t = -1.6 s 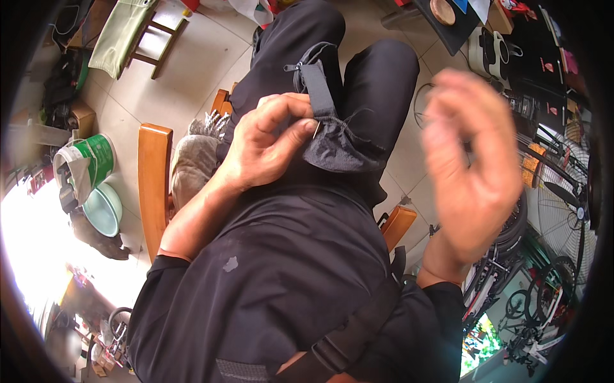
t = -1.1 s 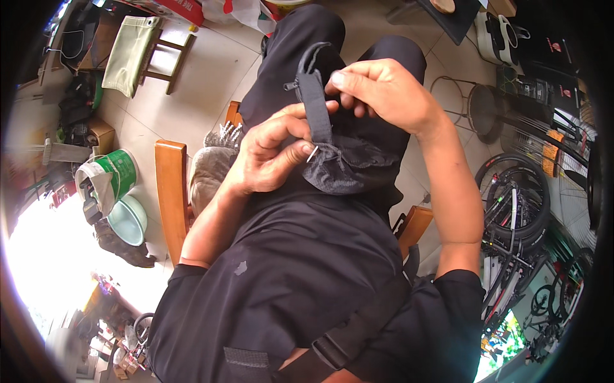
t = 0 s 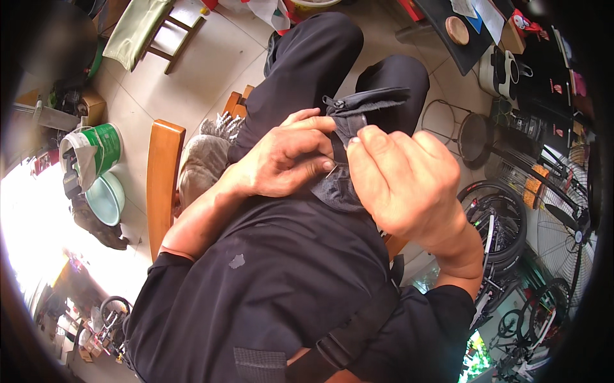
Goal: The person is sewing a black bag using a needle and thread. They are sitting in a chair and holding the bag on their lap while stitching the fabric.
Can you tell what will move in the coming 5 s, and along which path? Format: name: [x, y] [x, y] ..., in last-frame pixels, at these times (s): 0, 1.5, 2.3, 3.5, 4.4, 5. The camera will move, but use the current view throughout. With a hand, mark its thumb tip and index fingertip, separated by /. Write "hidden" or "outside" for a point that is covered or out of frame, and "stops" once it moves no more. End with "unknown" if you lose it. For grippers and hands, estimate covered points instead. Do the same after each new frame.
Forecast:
black zippered fabric bag: [347, 139] [343, 130] [338, 109] [330, 92] [341, 101] [339, 102]
sewing needle with black thread: [331, 171] hidden hidden [347, 145] [509, 79] [503, 94]
left hand: [328, 168]/[326, 160] [326, 164]/[327, 159] [314, 143]/[321, 140] [327, 138]/[341, 134] [332, 142]/[330, 135] [330, 144]/[326, 134]
right hand: [364, 155]/[371, 151] [343, 231]/[351, 226] [389, 180]/[388, 169] [358, 149]/[361, 143] [514, 90]/[516, 88] [518, 102]/[517, 106]

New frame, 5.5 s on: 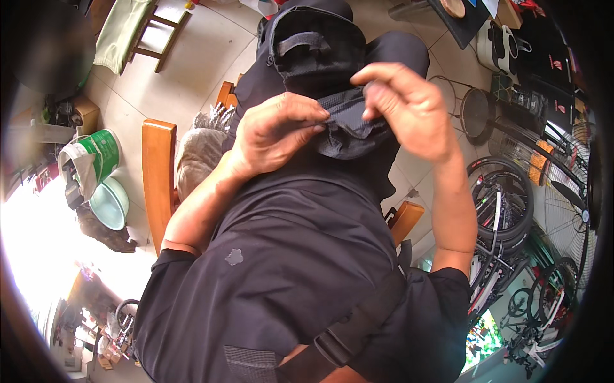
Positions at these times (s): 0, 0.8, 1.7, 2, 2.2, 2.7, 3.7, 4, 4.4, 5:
black zippered fabric bag: [326, 81] [320, 81] [322, 83] [319, 86] [319, 84] [319, 86] [320, 89] [324, 89] [328, 88] [338, 100]
sewing needle with black thread: [366, 90] [324, 133] [325, 138] [327, 131] hidden hidden hidden hidden hidden hidden
left hand: [316, 130]/[320, 119] [302, 141]/[309, 140] [304, 141]/[311, 137] [303, 141]/[313, 130] [309, 136]/[316, 126] [313, 132]/[314, 125] [320, 140]/[321, 131] [323, 141]/[324, 133] [324, 139]/[325, 129] [320, 130]/[325, 126]
right hand: [374, 90]/[360, 81] [349, 132]/[335, 121] [348, 138]/[332, 129] [347, 131]/[331, 127] [341, 129]/[327, 127] [340, 133]/[331, 130] [342, 130]/[335, 129] [343, 109]/[337, 122] [337, 103]/[338, 121] [360, 108]/[353, 95]

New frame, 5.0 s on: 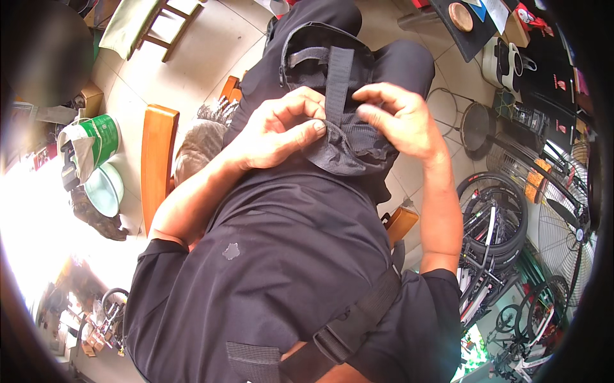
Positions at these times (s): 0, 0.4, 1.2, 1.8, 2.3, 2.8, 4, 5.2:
black zippered fabric bag: [341, 101] [339, 87] [349, 96] [349, 84] [349, 84] [344, 77] [343, 79] [347, 90]
sewing needle with black thread: hidden [351, 119] hidden hidden [364, 115] [350, 106] hidden hidden
left hand: [321, 128]/[326, 126] [336, 119]/[336, 119] [345, 116]/[336, 108] [343, 94]/[341, 93] [344, 103]/[343, 100] [335, 101]/[333, 91] [330, 113]/[330, 104] [340, 129]/[345, 117]
right hand: [362, 111]/[355, 97] [366, 135]/[368, 120] unknown

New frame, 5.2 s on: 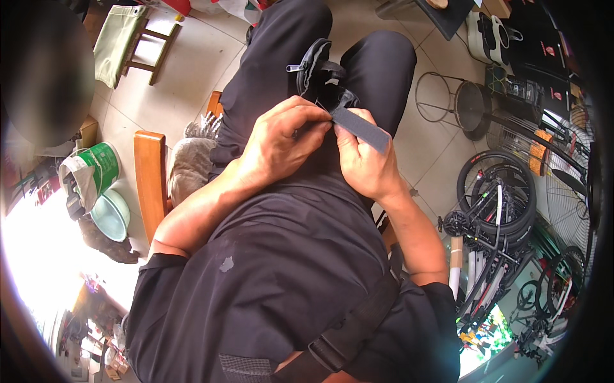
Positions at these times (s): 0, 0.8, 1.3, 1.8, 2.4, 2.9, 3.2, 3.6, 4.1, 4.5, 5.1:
black zippered fabric bag: [324, 88] [314, 86] [322, 97] [323, 100] [314, 98] [315, 99] [315, 100] [314, 99] [310, 91] [316, 98] [313, 99]
sewing needle with black thread: hidden [329, 130] [494, 35] [539, 45] [340, 136] [335, 141] [334, 142] [332, 136] [328, 128] [325, 122] [319, 138]
left hand: [323, 129]/[326, 116] [312, 139]/[322, 133] [313, 148]/[322, 141] [313, 151]/[319, 146] [314, 153]/[319, 146] [315, 153]/[320, 145] [313, 152]/[319, 145] [312, 152]/[323, 142] [310, 145]/[319, 133] [303, 138]/[311, 127] [309, 137]/[309, 123]
right hand: [339, 125]/[343, 116] [342, 132]/[342, 126] [522, 37]/[523, 45] [551, 41]/[539, 27] [359, 130]/[352, 125] [353, 133]/[345, 127] [353, 133]/[345, 130] [352, 143]/[356, 139] [346, 138]/[342, 133] [328, 110]/[328, 116] [315, 115]/[320, 127]

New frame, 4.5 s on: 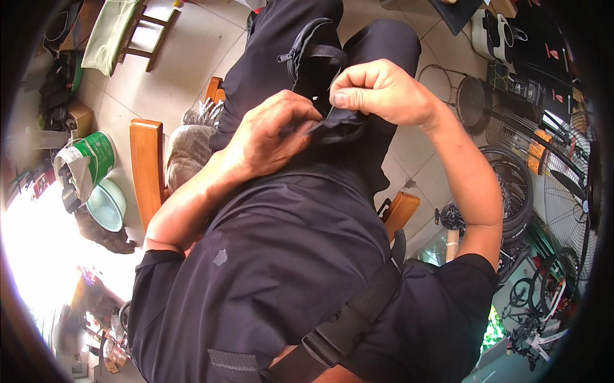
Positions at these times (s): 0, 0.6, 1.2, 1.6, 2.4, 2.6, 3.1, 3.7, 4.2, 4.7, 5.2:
black zippered fabric bag: [321, 86] [318, 86] [321, 83] [320, 80] [326, 69] [324, 67] [327, 70] [322, 72] [328, 72] [326, 72] [331, 74]
sewing needle with black thread: [330, 111] [323, 127] [322, 127] [320, 134] [325, 120] [322, 113] hidden [464, 161] [321, 100] [321, 101] hidden
left hand: [306, 127]/[315, 116] [312, 126]/[313, 112] [312, 129]/[312, 117] [309, 124]/[310, 112] [315, 107]/[309, 104] [316, 107]/[311, 105] [312, 91]/[307, 94] [307, 89]/[304, 90] [310, 94]/[309, 89] [307, 98]/[306, 87] [312, 105]/[319, 97]
right hand: [334, 98]/[333, 104] [320, 104]/[324, 115] [325, 94]/[326, 104] [317, 103]/[316, 109] [345, 118]/[338, 105] [334, 116]/[332, 109] unknown

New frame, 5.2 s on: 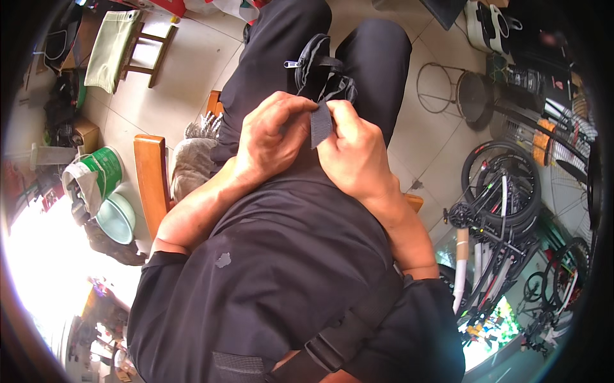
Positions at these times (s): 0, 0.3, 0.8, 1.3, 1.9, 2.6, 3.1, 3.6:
sewing needle with black thread: hidden hidden hidden [313, 111] [315, 107] [319, 119] [503, 1] hidden
left hand: [306, 113]/[313, 105] [309, 117]/[312, 106] [302, 124]/[309, 114] [305, 127]/[315, 118] [308, 126]/[313, 115] [316, 139]/[317, 130] [317, 145]/[323, 138] [316, 150]/[317, 141]
right hand: [319, 122]/[327, 114] [327, 136]/[327, 122] [325, 142]/[335, 140] [321, 140]/[335, 137] [387, 147]/[387, 134] [331, 118]/[332, 114] unknown

